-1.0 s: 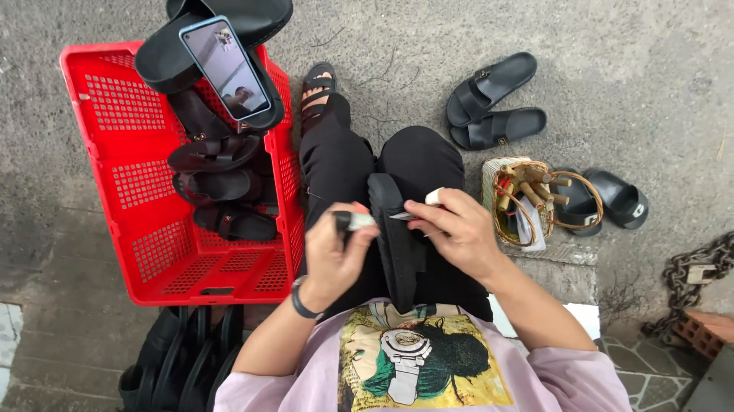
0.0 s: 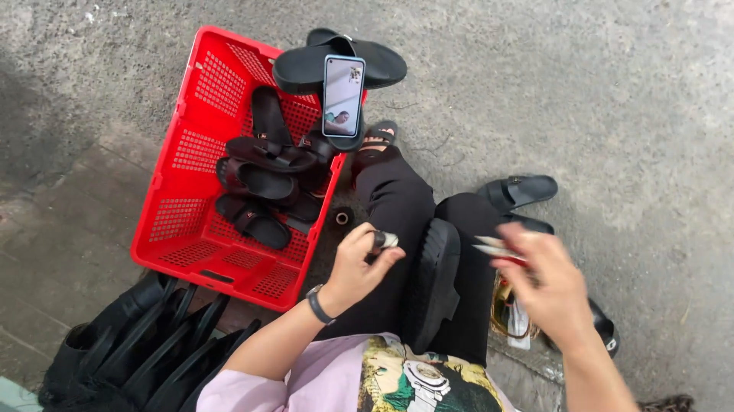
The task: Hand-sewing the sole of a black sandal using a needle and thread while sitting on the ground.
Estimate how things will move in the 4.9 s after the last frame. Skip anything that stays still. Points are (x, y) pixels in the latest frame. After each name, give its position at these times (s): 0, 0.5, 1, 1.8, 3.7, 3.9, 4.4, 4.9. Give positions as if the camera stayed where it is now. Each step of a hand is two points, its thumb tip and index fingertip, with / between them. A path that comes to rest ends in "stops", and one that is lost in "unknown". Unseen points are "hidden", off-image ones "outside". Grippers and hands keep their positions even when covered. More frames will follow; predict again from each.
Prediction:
black sandal with ridged sole: (434, 284) (434, 284) (434, 284) (434, 284) (427, 246) (426, 241) (439, 254) (444, 245)
red thread snips: (502, 251) (504, 326) (496, 323) (487, 323) hidden hidden (506, 313) (506, 313)
left hand: (404, 253)/(390, 243) (396, 242)/(390, 236) (390, 241)/(384, 240) (402, 243)/(399, 240) (430, 329)/(414, 252) (428, 324)/(413, 264) (443, 328)/(432, 275) (445, 322)/(428, 285)
right hand: (501, 265)/(509, 232) (492, 336)/(506, 323) (484, 329)/(488, 314) (476, 327)/(475, 319) (464, 233)/(458, 227) (437, 273)/(440, 245) (444, 286)/(450, 257) (462, 325)/(457, 297)

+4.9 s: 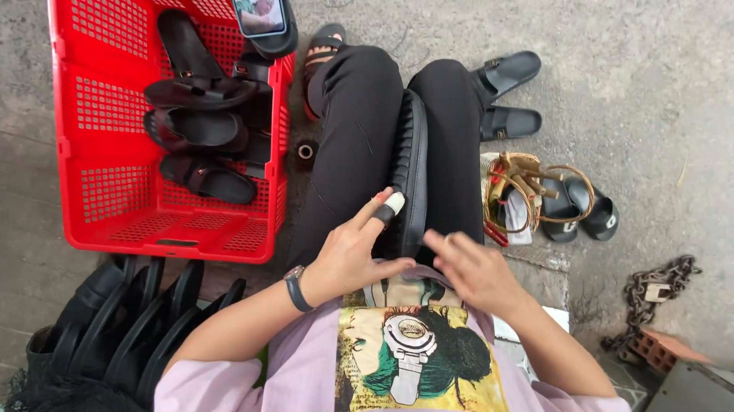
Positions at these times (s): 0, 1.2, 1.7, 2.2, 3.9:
wooden-handled sewing awl: hidden (440, 265) (448, 265) (425, 248) (483, 267)
left hand: (416, 263)/(390, 224) (381, 309)/(385, 188) (401, 282)/(375, 270) (362, 244)/(358, 224) unknown
right hand: (439, 262)/(426, 232) (433, 273)/(428, 247) (453, 242)/(450, 238) (426, 256)/(428, 239) (478, 259)/(471, 244)

